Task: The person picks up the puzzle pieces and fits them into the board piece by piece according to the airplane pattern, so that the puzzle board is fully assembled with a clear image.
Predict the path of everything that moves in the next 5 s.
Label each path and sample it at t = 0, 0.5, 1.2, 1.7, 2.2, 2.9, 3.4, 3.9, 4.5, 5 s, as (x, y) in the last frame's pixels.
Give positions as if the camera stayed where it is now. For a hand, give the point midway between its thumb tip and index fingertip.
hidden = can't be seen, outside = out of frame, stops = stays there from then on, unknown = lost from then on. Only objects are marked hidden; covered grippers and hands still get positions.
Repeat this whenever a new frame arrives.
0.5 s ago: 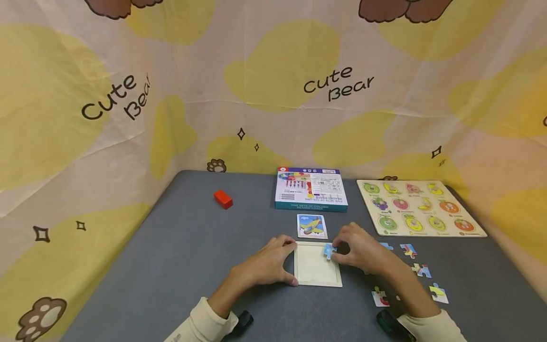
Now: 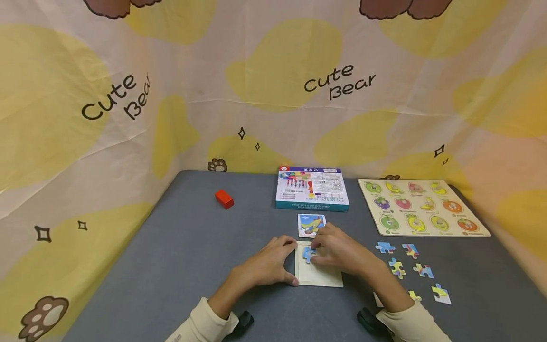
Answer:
blue sky edge puzzle piece: (385, 247) (385, 247) (385, 247) (385, 247) (384, 247) (383, 247) (383, 247) (383, 246) (372, 238) (348, 241)
right hand: (309, 256) (304, 253) (305, 250) (315, 247) (346, 244) (385, 247) (384, 249) (383, 249) (371, 242) (348, 245)

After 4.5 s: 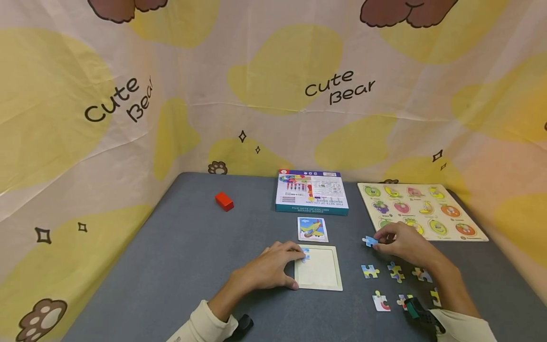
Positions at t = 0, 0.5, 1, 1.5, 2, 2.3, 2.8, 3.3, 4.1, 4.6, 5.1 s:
blue sky edge puzzle piece: (371, 241) (348, 244) (329, 252) (315, 254) stops
right hand: (370, 246) (348, 248) (328, 255) (317, 256) (314, 256) (313, 256) (312, 256) (313, 256) (314, 254) (318, 252) (358, 252)

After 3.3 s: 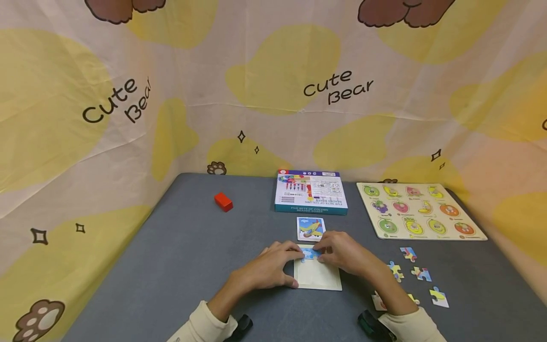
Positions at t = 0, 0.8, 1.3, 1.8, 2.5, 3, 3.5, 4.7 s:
blue and red corner puzzle piece: (409, 254) (409, 254) (409, 254) (409, 254) (409, 254) (409, 253) (409, 252) (375, 247)
right hand: (313, 256) (314, 254) (317, 252) (357, 251) (400, 249) (409, 253) (407, 254) (373, 250)

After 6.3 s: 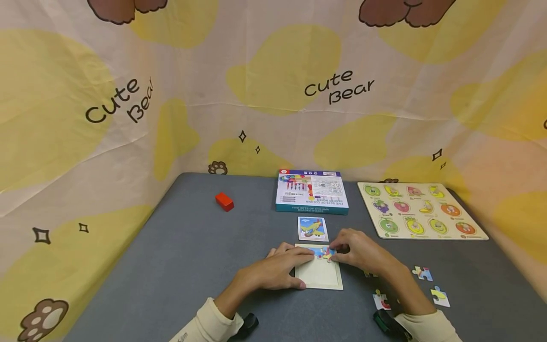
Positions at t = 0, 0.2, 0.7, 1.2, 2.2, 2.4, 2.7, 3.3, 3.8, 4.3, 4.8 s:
left hand: (309, 272) (309, 273) (309, 272) (309, 272) (314, 274) (319, 273) (320, 273) (321, 274) (320, 274) (309, 269) (302, 269)
right hand: (326, 255) (326, 255) (324, 255) (324, 255) (324, 253) (324, 253) (324, 253) (356, 264) (367, 274) (368, 275) (361, 271)

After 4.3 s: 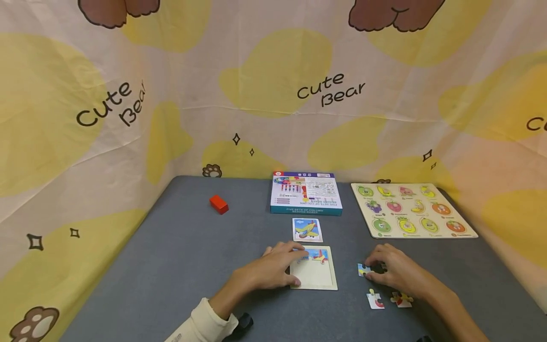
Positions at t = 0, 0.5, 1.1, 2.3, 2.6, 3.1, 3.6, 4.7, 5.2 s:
blue and yellow edge puzzle piece: (364, 270) (357, 266) (327, 263) (299, 266) stops
right hand: (362, 275) (355, 271) (325, 265) (299, 268) (299, 268) (300, 270) (300, 268) (299, 265) (314, 261)

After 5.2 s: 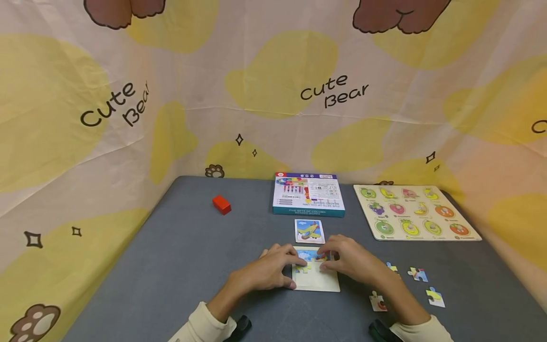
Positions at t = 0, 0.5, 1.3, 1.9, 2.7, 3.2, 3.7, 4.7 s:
yellow airplane body puzzle piece: (392, 267) (392, 269) (391, 271) (392, 271) (387, 267) (361, 267) (330, 267) (314, 268)
right hand: (316, 263) (353, 267) (387, 272) (392, 275) (388, 275) (361, 272) (330, 270) (315, 270)

